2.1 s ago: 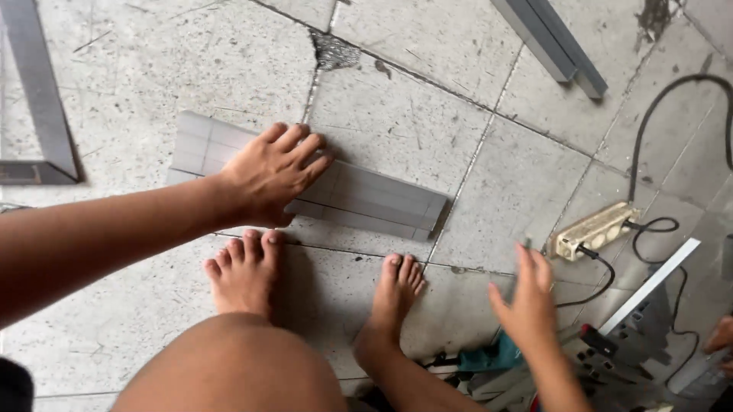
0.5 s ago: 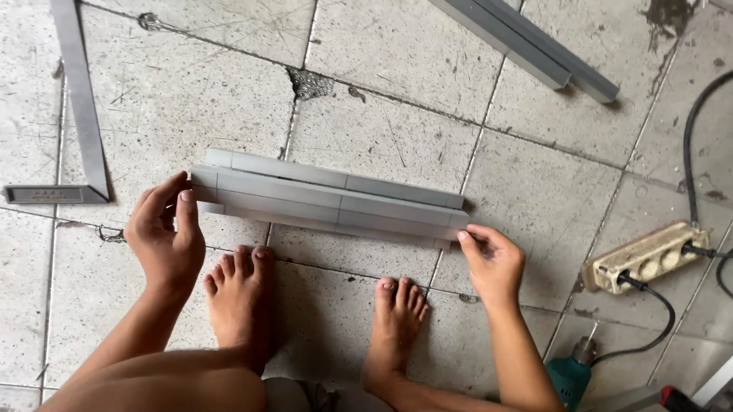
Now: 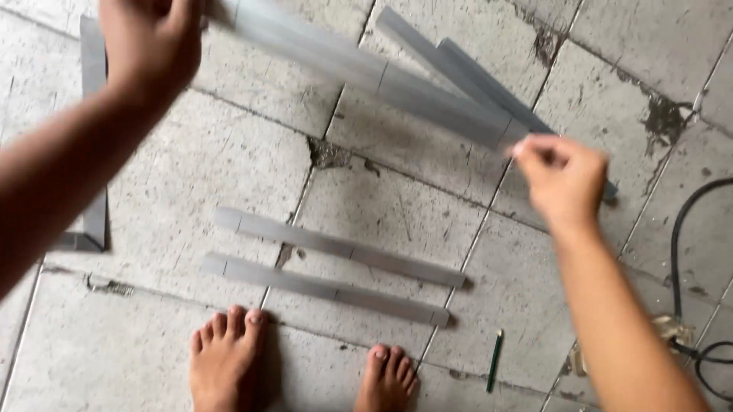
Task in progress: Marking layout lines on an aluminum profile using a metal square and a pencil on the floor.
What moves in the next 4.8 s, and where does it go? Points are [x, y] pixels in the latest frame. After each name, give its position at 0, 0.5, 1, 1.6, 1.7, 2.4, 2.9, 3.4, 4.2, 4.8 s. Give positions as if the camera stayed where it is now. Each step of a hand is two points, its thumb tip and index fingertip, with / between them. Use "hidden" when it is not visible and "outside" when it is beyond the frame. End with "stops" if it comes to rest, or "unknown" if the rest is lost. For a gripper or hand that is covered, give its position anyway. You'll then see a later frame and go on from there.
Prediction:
pair of marked aluminum profiles: [366, 74] outside [585, 4] stops
pair of plain aluminum profiles: [481, 82] [481, 82] [460, 114] [443, 132] [441, 133] [442, 134] [401, 206] [367, 237] [365, 231] [379, 220]
single marked aluminum profile: [341, 248] [341, 248] [341, 248] [341, 248] [341, 248] [341, 248] [341, 248] [341, 248] [375, 207] [388, 204]
single marked aluminum profile: [326, 288] [326, 288] [326, 288] [326, 288] [326, 288] [326, 288] [326, 288] [326, 288] [353, 255] [374, 245]
left hand: [214, 52]/[208, 39] [267, 342]/[249, 321] [295, 127]/[277, 73] [326, 108]/[308, 51] [345, 118]/[330, 63] [333, 74]/[333, 48] [258, 154]/[261, 125] [239, 193]/[235, 169] [253, 239]/[287, 149] [273, 168]/[272, 114]
right hand: [523, 149]/[527, 141] [544, 40]/[560, 11] [487, 154]/[501, 118] [550, 191]/[578, 173] [527, 191]/[558, 168] [531, 198]/[552, 184] [515, 278]/[528, 254] [475, 295]/[482, 275] [437, 292]/[477, 231] [472, 286]/[499, 251]

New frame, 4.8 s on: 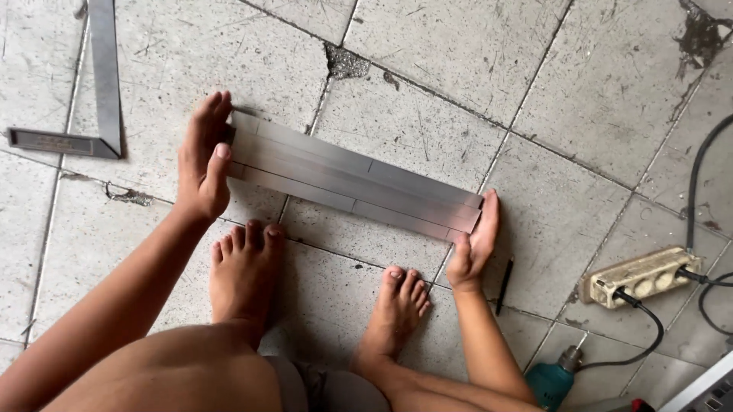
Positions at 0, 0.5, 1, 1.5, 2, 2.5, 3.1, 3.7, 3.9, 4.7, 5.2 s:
pair of plain aluminum profiles: [353, 177] [342, 173] [321, 171] [310, 177] [294, 149] stops
single marked aluminum profile: [357, 160] [347, 154] [327, 154] [318, 160] [298, 130] stops
single marked aluminum profile: [346, 203] [336, 195] [303, 189] [287, 193] [291, 164] stops
metal try square: [105, 74] [105, 74] [105, 74] [105, 74] outside [49, 226] [468, 206] [446, 163] [439, 160] [438, 151] [436, 144]
left hand: [225, 141]/[220, 89] [200, 123]/[216, 86] [173, 116]/[195, 87] [111, 140]/[73, 112] [93, 178]/[55, 178] [29, 118]/[26, 141] [391, 288]/[416, 275] [346, 200]/[376, 147] [349, 198]/[375, 147] [354, 203]/[380, 151] [357, 205]/[384, 154]
right hand: [460, 233]/[492, 194] [461, 222]/[480, 186] [431, 221]/[452, 184] [445, 235]/[468, 200] [468, 240]/[480, 214] [529, 255]/[514, 227] [454, 235]/[447, 221] [440, 231]/[456, 204] [401, 249]/[433, 215] [388, 228]/[425, 185] [384, 233]/[412, 191]

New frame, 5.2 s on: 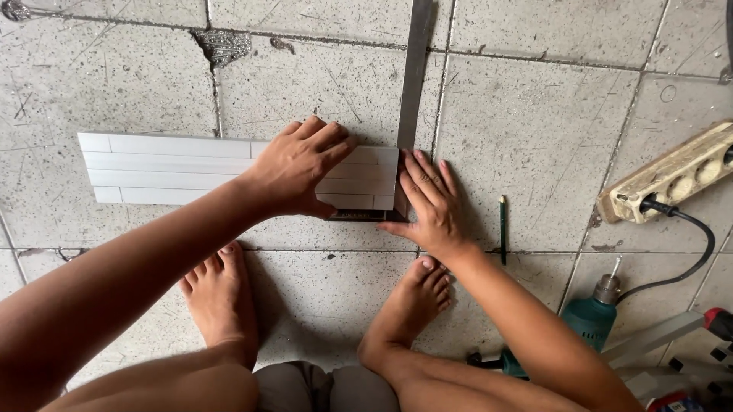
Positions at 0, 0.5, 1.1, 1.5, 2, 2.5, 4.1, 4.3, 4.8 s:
metal try square: [410, 114] [410, 114] [407, 107] [415, 103] [401, 111] [391, 114] [432, 135] [475, 167] [473, 181]
left hand: [335, 210]/[349, 148] [334, 208]/[354, 145] [334, 209]/[346, 152] [329, 208]/[352, 150] [328, 207]/[343, 153] [321, 212]/[335, 156] outside [278, 91]/[332, 41] [343, 193]/[371, 156]
right hand: [376, 229]/[398, 174] [372, 228]/[411, 152] [375, 223]/[408, 150] [369, 228]/[408, 154] [364, 233]/[398, 158] [362, 234]/[391, 159] [431, 239]/[426, 217] [430, 245]/[457, 228] [446, 252]/[451, 242]

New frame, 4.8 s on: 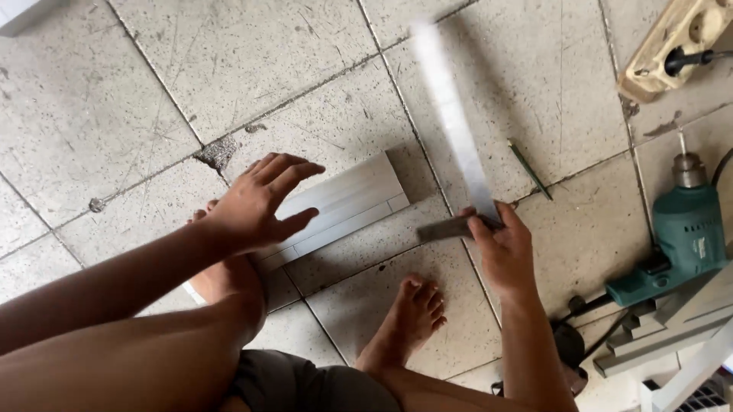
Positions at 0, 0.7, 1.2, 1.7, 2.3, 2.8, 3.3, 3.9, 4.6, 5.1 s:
metal try square: [460, 137] [331, 132] [328, 114] [330, 113] stops
green pencil: [529, 169] [529, 169] [529, 169] [529, 169] [521, 166] [451, 180] [418, 203] [423, 198] stops
left hand: [315, 211]/[321, 170] [341, 252]/[361, 173] [370, 237]/[367, 140] [367, 235]/[363, 129] [366, 238]/[365, 133] [368, 238]/[365, 133] [367, 236]/[366, 130] [374, 222]/[361, 129] [383, 200]/[353, 122] [383, 198]/[354, 121]
right hand: [465, 220]/[470, 207] [373, 218]/[377, 219] [383, 215]/[384, 215] [385, 216]/[395, 215] [519, 166]/[522, 157] [433, 184]/[430, 164] [382, 202]/[404, 187] [382, 200]/[409, 184] stops

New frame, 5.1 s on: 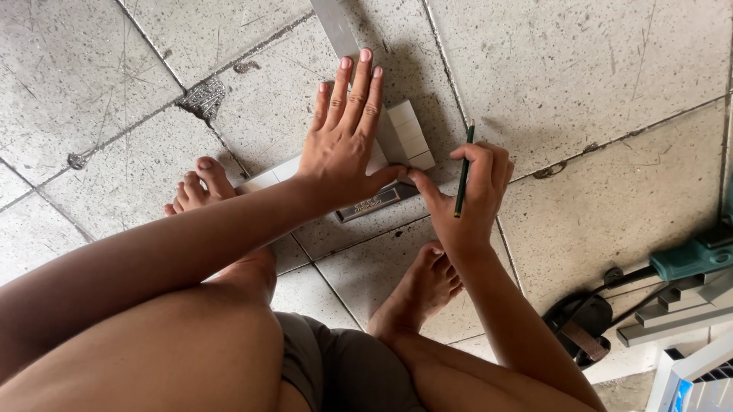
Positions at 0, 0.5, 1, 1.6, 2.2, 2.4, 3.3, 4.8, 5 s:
green pencil: [464, 171] [463, 170] [464, 171] [464, 170] [469, 178] [467, 183] [467, 183] [454, 142] [453, 140]
right hand: [410, 170]/[452, 156] [410, 172]/[450, 157] [413, 173]/[450, 156] [412, 171]/[451, 155] [458, 164]/[456, 149] [444, 171]/[449, 155] [443, 163]/[440, 153] [419, 140]/[419, 128] [418, 139]/[419, 128]

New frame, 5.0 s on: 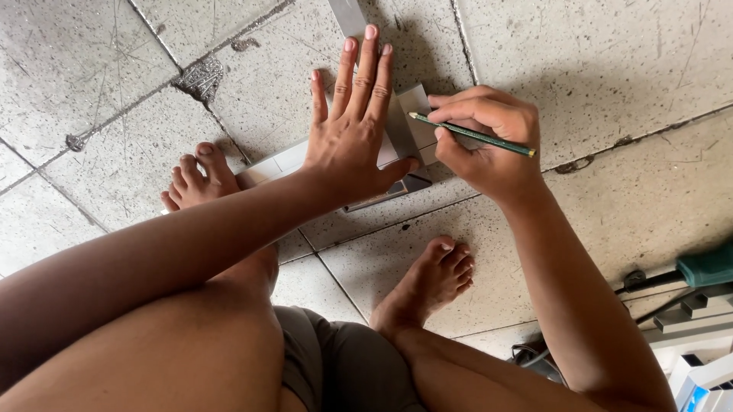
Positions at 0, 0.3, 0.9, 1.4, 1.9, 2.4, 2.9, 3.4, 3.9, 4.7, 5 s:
metal try square: [359, 37] [359, 39] [357, 39] [357, 38] [359, 39] [359, 37] [360, 34] [359, 36] [357, 36] [358, 41] [334, 56]
green pencil: [473, 134] [472, 138] [473, 138] [470, 137] [469, 140] [472, 138] [472, 139] [468, 135] [463, 136] [518, 182] [531, 183]
left hand: [413, 164]/[387, 50] [411, 164]/[386, 53] [410, 165]/[385, 53] [413, 163]/[385, 51] [410, 164]/[388, 50] [412, 164]/[386, 50] [412, 164]/[388, 48] [412, 164]/[387, 50] [412, 163]/[386, 49] [409, 169]/[386, 55] [389, 179]/[361, 70]
right hand: [433, 131]/[434, 119] [432, 135]/[433, 121] [432, 136]/[433, 121] [431, 134]/[433, 120] [429, 135]/[432, 124] [431, 134]/[432, 123] [431, 133]/[433, 123] [430, 131]/[429, 117] [431, 132]/[427, 117] [478, 172]/[481, 161] [494, 172]/[493, 157]

